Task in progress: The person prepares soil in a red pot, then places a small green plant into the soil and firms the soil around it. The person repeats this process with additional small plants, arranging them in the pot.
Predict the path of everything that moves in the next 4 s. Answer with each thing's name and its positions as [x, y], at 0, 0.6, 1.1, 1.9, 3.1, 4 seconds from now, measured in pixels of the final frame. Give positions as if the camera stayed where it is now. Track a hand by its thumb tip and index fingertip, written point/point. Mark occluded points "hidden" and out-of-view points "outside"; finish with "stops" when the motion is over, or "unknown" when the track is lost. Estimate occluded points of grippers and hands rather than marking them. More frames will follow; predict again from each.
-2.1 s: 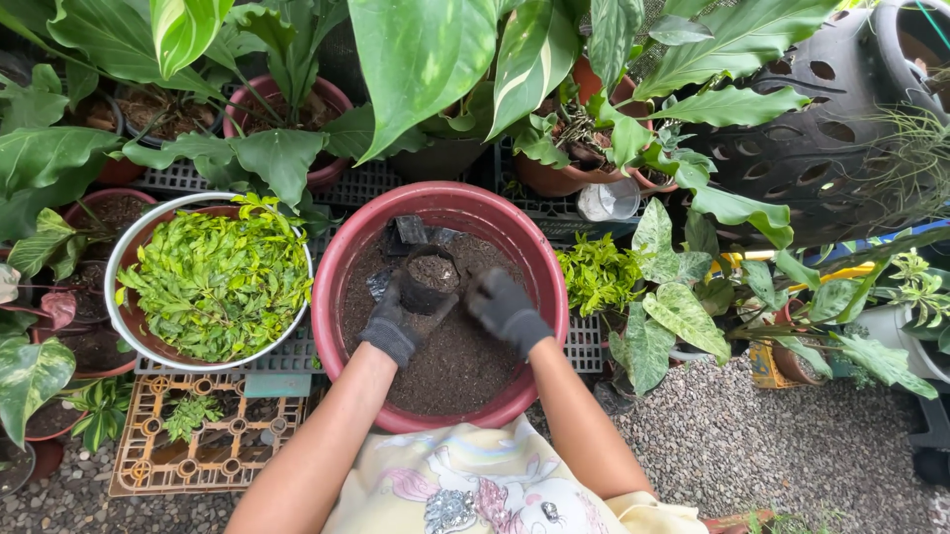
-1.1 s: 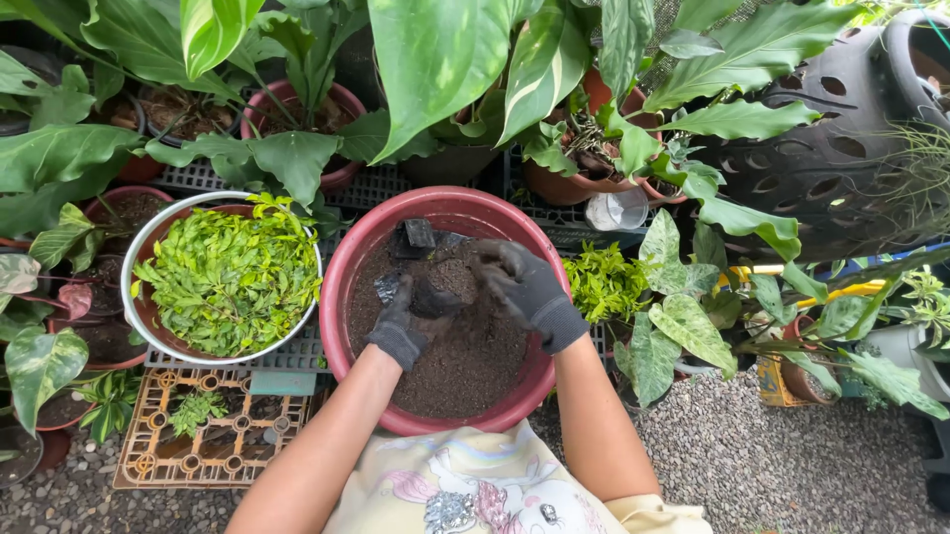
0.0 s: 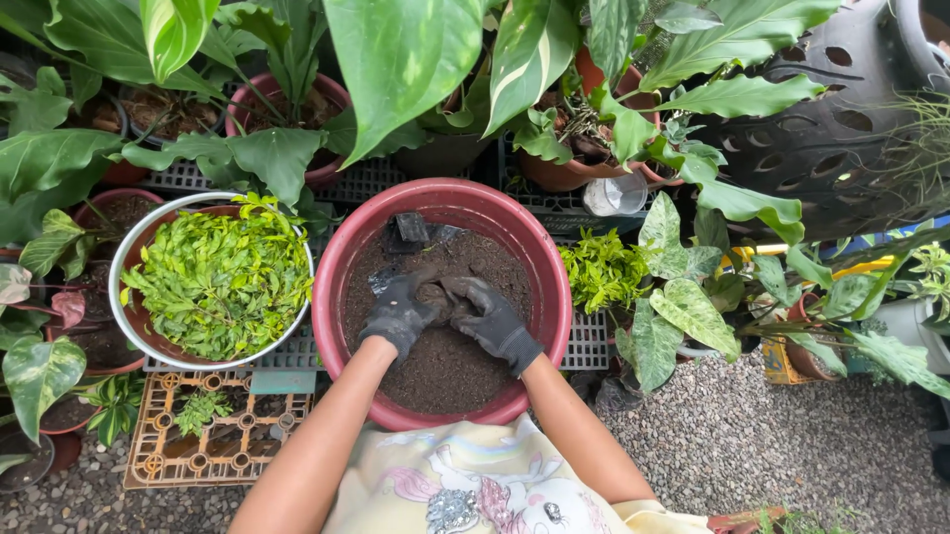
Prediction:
small black nursery bag with soil: [432, 301] [447, 310] [446, 314] [449, 303] [455, 303] [444, 306]
left hand: [442, 304]/[431, 267] [431, 310]/[429, 289] [429, 303]/[431, 298] [435, 287]/[431, 275] [441, 286]/[435, 273] [430, 311]/[435, 286]
right hand: [456, 326]/[445, 283] [466, 327]/[451, 285] [458, 301]/[466, 301] [453, 379]/[442, 345] [486, 282]/[476, 266] [467, 298]/[474, 283]

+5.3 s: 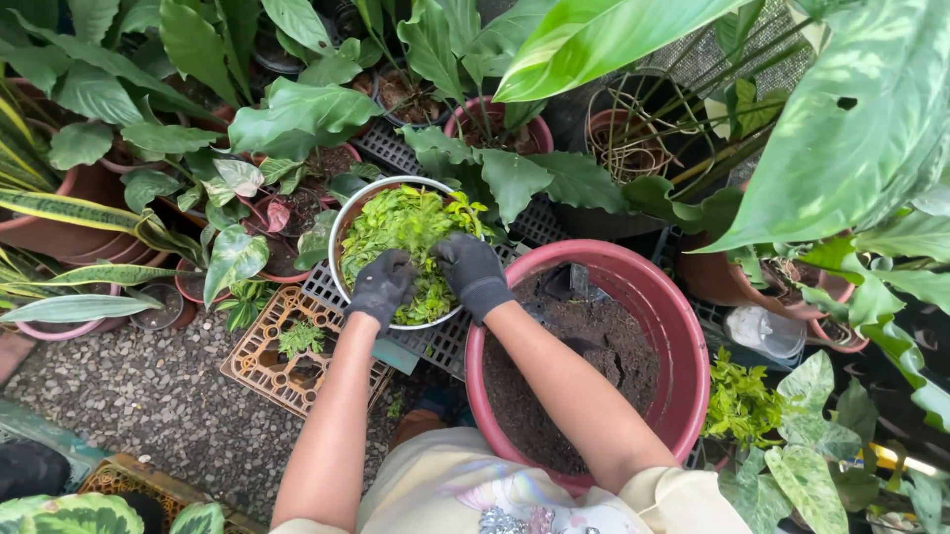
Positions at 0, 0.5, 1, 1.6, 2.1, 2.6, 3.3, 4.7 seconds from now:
bunch of yellow-green plant cuttings: hidden hidden hidden hidden hidden [431, 225] [433, 239] [608, 288]
left hand: [411, 265]/[408, 259] [394, 245]/[394, 241] [384, 250]/[382, 239] [386, 277]/[377, 260] [407, 275]/[400, 256] [391, 266]/[390, 261] [390, 270]/[374, 272] [578, 338]/[581, 323]
right hand: [443, 262]/[436, 254] [454, 244]/[462, 210] [441, 267]/[438, 251] [468, 254]/[478, 224] [407, 289]/[400, 267] [406, 283]/[397, 255] [445, 225]/[441, 210] [674, 425]/[671, 403]

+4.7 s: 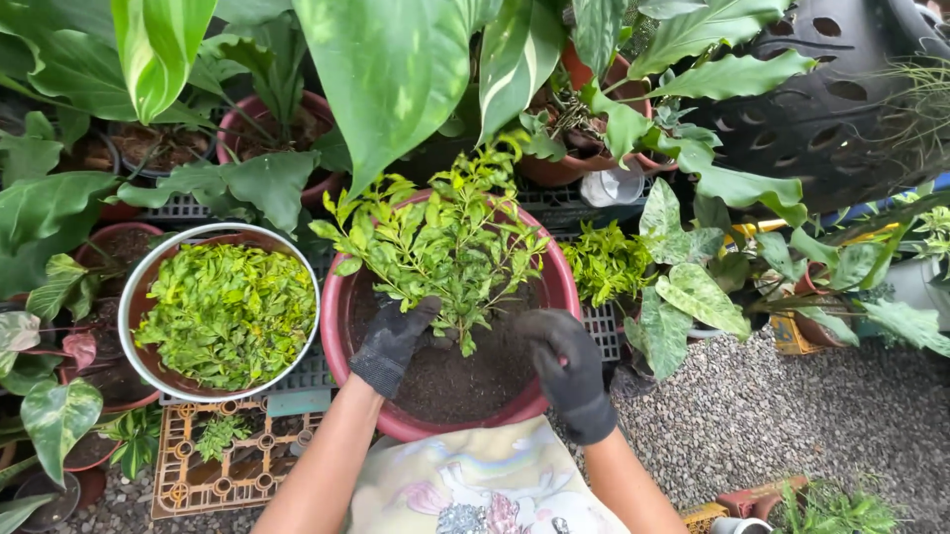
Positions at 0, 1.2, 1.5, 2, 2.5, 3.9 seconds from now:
small black nursery bag with soil: [444, 320] [467, 335] [467, 333] [465, 336] [469, 330] [466, 319]
bunch of yellow-green plant cuttings: [438, 245] [445, 243] [426, 247] [407, 254] [459, 241] [484, 248]
left hand: [435, 305]/[435, 289] [486, 330]/[474, 303] [482, 319]/[465, 290] [454, 312]/[447, 295] [474, 309]/[470, 275] [452, 281]/[455, 274]
right hand: [530, 342]/[516, 327] [476, 351]/[479, 332] [473, 361]/[474, 338] [479, 355]/[479, 333] [485, 336]/[479, 328] [460, 335]/[482, 293]

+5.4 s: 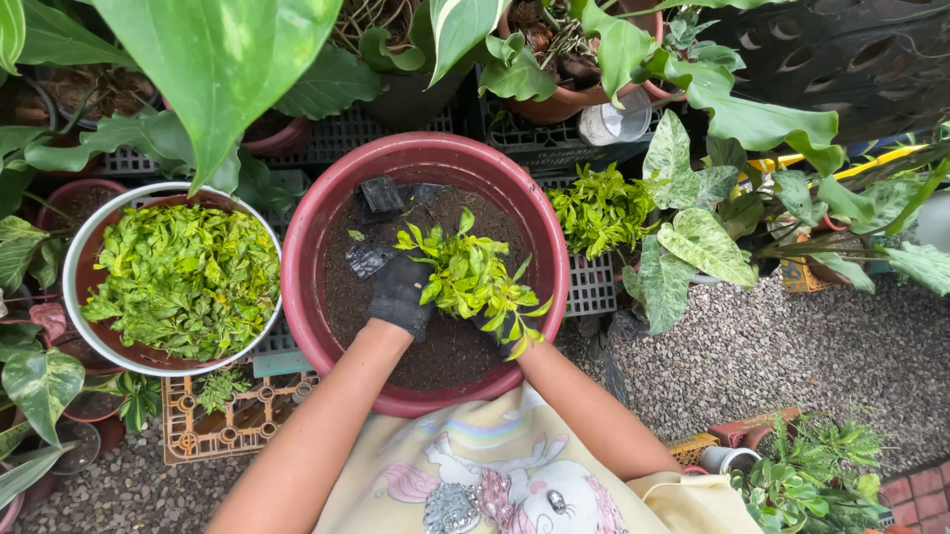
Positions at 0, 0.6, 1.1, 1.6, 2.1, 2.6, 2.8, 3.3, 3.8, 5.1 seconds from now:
small black nursery bag with soil: hidden hidden [460, 271] [459, 288] [461, 292] [457, 286] [453, 284] [449, 296] hidden [430, 275]
bunch of yellow-green plant cuttings: [469, 276] [483, 280] [460, 205] [480, 234] [469, 241] [476, 239] [466, 224] [474, 232] [465, 304] [466, 329]
left hand: [437, 268]/[439, 261] [439, 273]/[442, 261] [423, 244]/[421, 234] [436, 258]/[433, 249] [433, 246]/[433, 228] [429, 246]/[431, 239] [433, 244]/[431, 235] [430, 255]/[427, 249] [429, 269]/[418, 242] [437, 294]/[435, 284]
right hand: [456, 299]/[455, 268] [457, 297]/[457, 268] [474, 259]/[470, 242] [467, 260]/[464, 243] [472, 273]/[463, 250] [455, 257]/[444, 240] [461, 253]/[447, 242] [440, 277]/[433, 268] [460, 260]/[442, 246] [437, 266]/[437, 254]

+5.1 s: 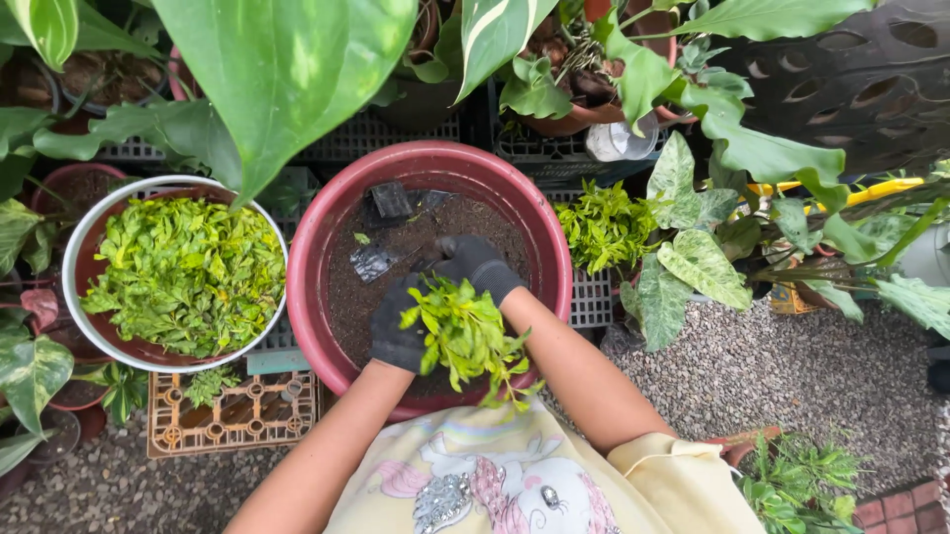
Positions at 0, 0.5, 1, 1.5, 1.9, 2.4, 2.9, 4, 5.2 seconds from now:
small black nursery bag with soil: [432, 277] [439, 285] [447, 292] [454, 299] [455, 289] [447, 296] [446, 280] [444, 284] [442, 294]
bunch of yellow-green plant cuttings: [466, 334] [458, 265] [454, 230] [476, 243] [463, 208] [468, 211] [452, 215] [432, 193] [444, 213]
left hand: [439, 297]/[437, 287] [430, 267]/[429, 250] [431, 260]/[422, 240] [447, 270]/[442, 235] [461, 260]/[444, 231] [466, 264]/[446, 231] [450, 262]/[437, 236] [444, 251]/[435, 230] [450, 263]/[437, 238]
right hand: [439, 269]/[439, 257] [461, 267]/[449, 256] [434, 300]/[433, 252] [449, 298]/[434, 269] [458, 295]/[446, 269] [434, 285]/[431, 283] [482, 270]/[482, 246] [464, 282]/[468, 263] [437, 296]/[445, 272]

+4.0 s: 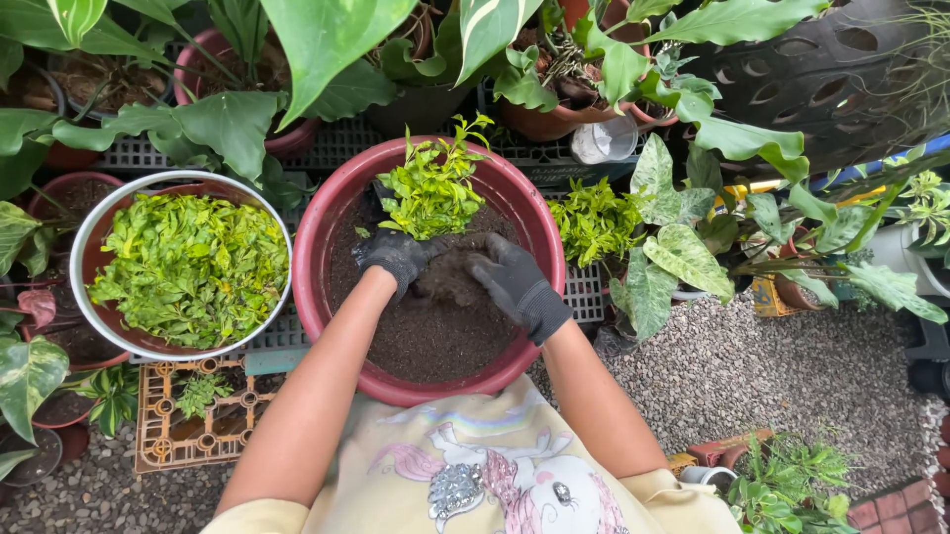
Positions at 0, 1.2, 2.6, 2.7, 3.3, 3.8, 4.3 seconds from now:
bunch of yellow-green plant cuttings: [432, 190] [445, 207] [471, 356] [468, 353] [469, 347] [472, 348] [474, 354]
left hand: [444, 245]/[435, 226] [451, 254]/[437, 232] [435, 314]/[459, 301] [439, 315]/[456, 301] [449, 300]/[438, 276] [446, 310]/[455, 298] [451, 313]/[457, 300]
right hand: [467, 265]/[470, 249] [440, 284]/[446, 262] [466, 259]/[448, 215] [465, 267]/[447, 234] [453, 278]/[435, 262] [464, 261]/[459, 218] [441, 278]/[422, 259]

